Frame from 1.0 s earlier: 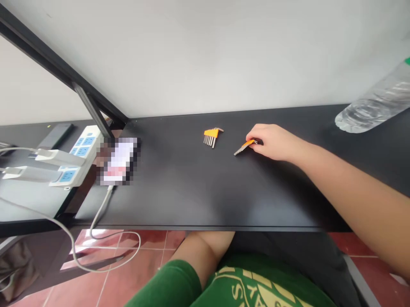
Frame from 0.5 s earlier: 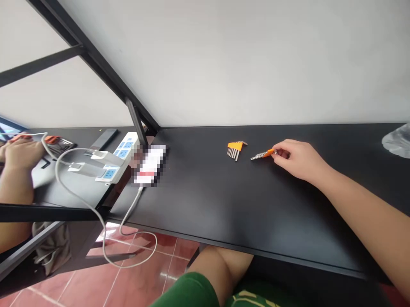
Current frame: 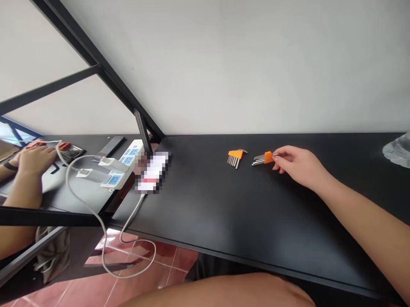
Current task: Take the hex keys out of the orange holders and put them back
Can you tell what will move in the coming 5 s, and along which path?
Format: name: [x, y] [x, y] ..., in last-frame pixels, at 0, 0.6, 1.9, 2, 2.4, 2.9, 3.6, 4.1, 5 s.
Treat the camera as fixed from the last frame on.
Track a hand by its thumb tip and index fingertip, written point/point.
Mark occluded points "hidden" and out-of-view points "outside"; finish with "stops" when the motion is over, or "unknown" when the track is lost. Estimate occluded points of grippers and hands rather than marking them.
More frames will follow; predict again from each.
orange hex key holder: [268, 157] [253, 162] [254, 163] [254, 163] [250, 163] [248, 162] [255, 167] [254, 165] [252, 164]
largest silver hex key: hidden hidden hidden [262, 160] [272, 166] [271, 163] hidden hidden [270, 164]
right hand: [274, 159]/[272, 159] [259, 165]/[259, 162] [268, 161]/[261, 163] [272, 157]/[265, 159] [282, 157]/[276, 157] [283, 160]/[276, 155] [256, 170]/[258, 169] [262, 168]/[255, 168] [281, 155]/[278, 157]

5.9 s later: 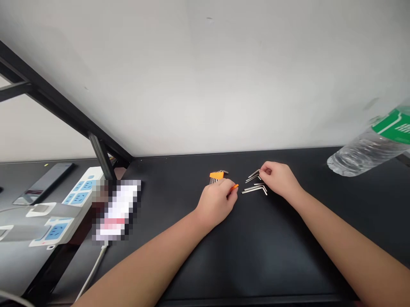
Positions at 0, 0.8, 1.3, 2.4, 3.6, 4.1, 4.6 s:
medium silver hex key: [252, 178] [253, 179] [258, 181] hidden [261, 181] [255, 185] [253, 187]
right hand: [263, 173]/[263, 177] [262, 176]/[259, 178] [268, 180]/[269, 182] [263, 188]/[259, 185] [275, 186]/[273, 182] [266, 187]/[265, 191] [263, 187]/[262, 190]

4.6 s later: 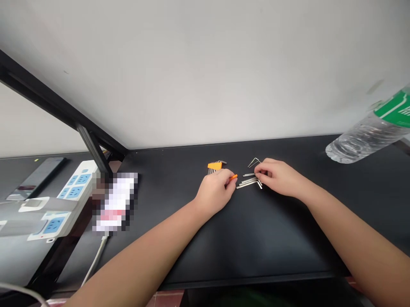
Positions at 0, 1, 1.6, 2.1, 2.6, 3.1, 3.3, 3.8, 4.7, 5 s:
orange hex key holder: [234, 177] [236, 176] [236, 177] [236, 178] [235, 177] [229, 172] [227, 168] [235, 174] [237, 182] [230, 175]
largest silver hex key: [250, 184] [250, 184] [250, 184] [250, 184] [250, 184] [243, 193] [241, 192] [246, 188] [243, 194] [236, 182]
small silver hex key: [254, 163] [252, 161] [252, 162] [249, 163] [252, 175] hidden hidden hidden hidden hidden
left hand: [233, 179]/[232, 182] [235, 180]/[234, 183] [235, 180]/[234, 183] [236, 180]/[234, 183] [235, 180]/[233, 183] [230, 175]/[229, 174] [229, 174]/[228, 168] [235, 180]/[238, 165] [240, 187]/[242, 173] [230, 179]/[234, 166]
right hand: [260, 176]/[259, 179] [262, 165]/[256, 166] [263, 155]/[260, 159] [258, 161]/[252, 163] [262, 172]/[257, 178] [258, 189]/[260, 193] [258, 187]/[260, 191] [261, 178]/[254, 182] [241, 183]/[243, 183] [260, 179]/[259, 183]

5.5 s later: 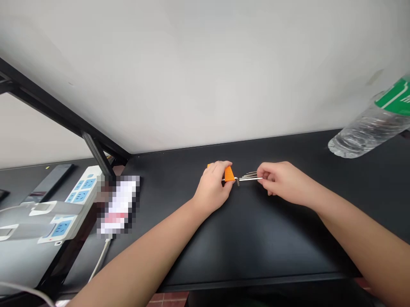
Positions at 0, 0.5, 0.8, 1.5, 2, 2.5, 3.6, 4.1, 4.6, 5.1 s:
orange hex key holder: [229, 174] [234, 177] [234, 178] [231, 175] [234, 176] [234, 179] [234, 178] [234, 178] [234, 178] [238, 183]
largest silver hex key: [234, 180] [239, 183] [238, 183] [237, 182] [239, 184] [240, 186] [240, 186] [240, 185] [240, 186] hidden
large silver hex key: [251, 179] [249, 178] [241, 180] [238, 178] [240, 181] [241, 182] [241, 182] [241, 182] [240, 182] hidden
medium-large silver hex key: hidden hidden hidden [251, 177] [250, 180] [250, 181] [242, 178] [241, 178] [241, 179] hidden
left hand: [229, 179]/[232, 165] [236, 183]/[237, 168] [236, 183]/[238, 169] [232, 180]/[235, 166] [235, 182]/[238, 169] [236, 184]/[240, 170] [235, 184]/[238, 168] [235, 183]/[237, 168] [234, 183]/[239, 169] [239, 186]/[245, 173]
right hand: [263, 183]/[263, 184] [256, 178]/[256, 182] [243, 182]/[242, 179] [263, 181]/[263, 184] [256, 183]/[257, 186] [254, 184]/[255, 185] [261, 176]/[260, 180] [260, 175]/[259, 179] [261, 185]/[263, 185] [253, 183]/[256, 185]

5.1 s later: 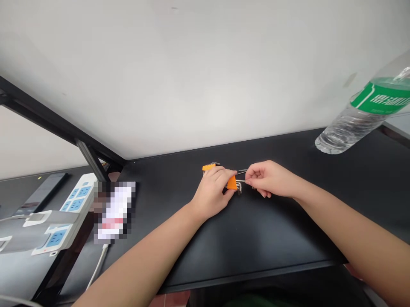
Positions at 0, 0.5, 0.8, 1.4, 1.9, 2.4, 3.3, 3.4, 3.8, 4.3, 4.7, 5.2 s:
small silver hex key: [242, 170] [242, 170] [242, 170] [242, 170] [242, 170] [242, 170] [245, 170] [245, 172] [249, 172] [242, 176] [242, 180] [244, 179]
right hand: [246, 183]/[249, 184] [249, 172]/[248, 175] [256, 176]/[257, 180] [253, 186]/[254, 186] [253, 185]/[251, 184] [252, 184]/[252, 185] [254, 171]/[252, 174] [254, 171]/[253, 175] [260, 174]/[262, 179] [256, 183]/[257, 185] [256, 186]/[252, 188] [245, 179]/[247, 178]

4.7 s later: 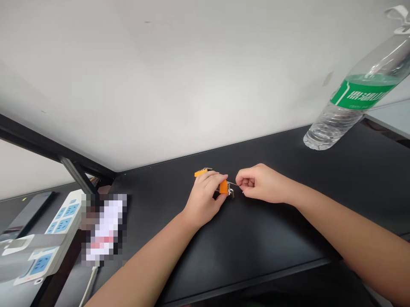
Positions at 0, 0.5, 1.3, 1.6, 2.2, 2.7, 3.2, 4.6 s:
tiny silver hex key: hidden hidden hidden [244, 180] [231, 181] [232, 182] [232, 184] [229, 183]
right hand: [248, 190]/[244, 192] [236, 183]/[238, 182] [241, 176]/[244, 175] [254, 182]/[254, 183] [241, 188]/[239, 188] [242, 187]/[240, 189] [242, 188]/[241, 190] [226, 184]/[232, 184]

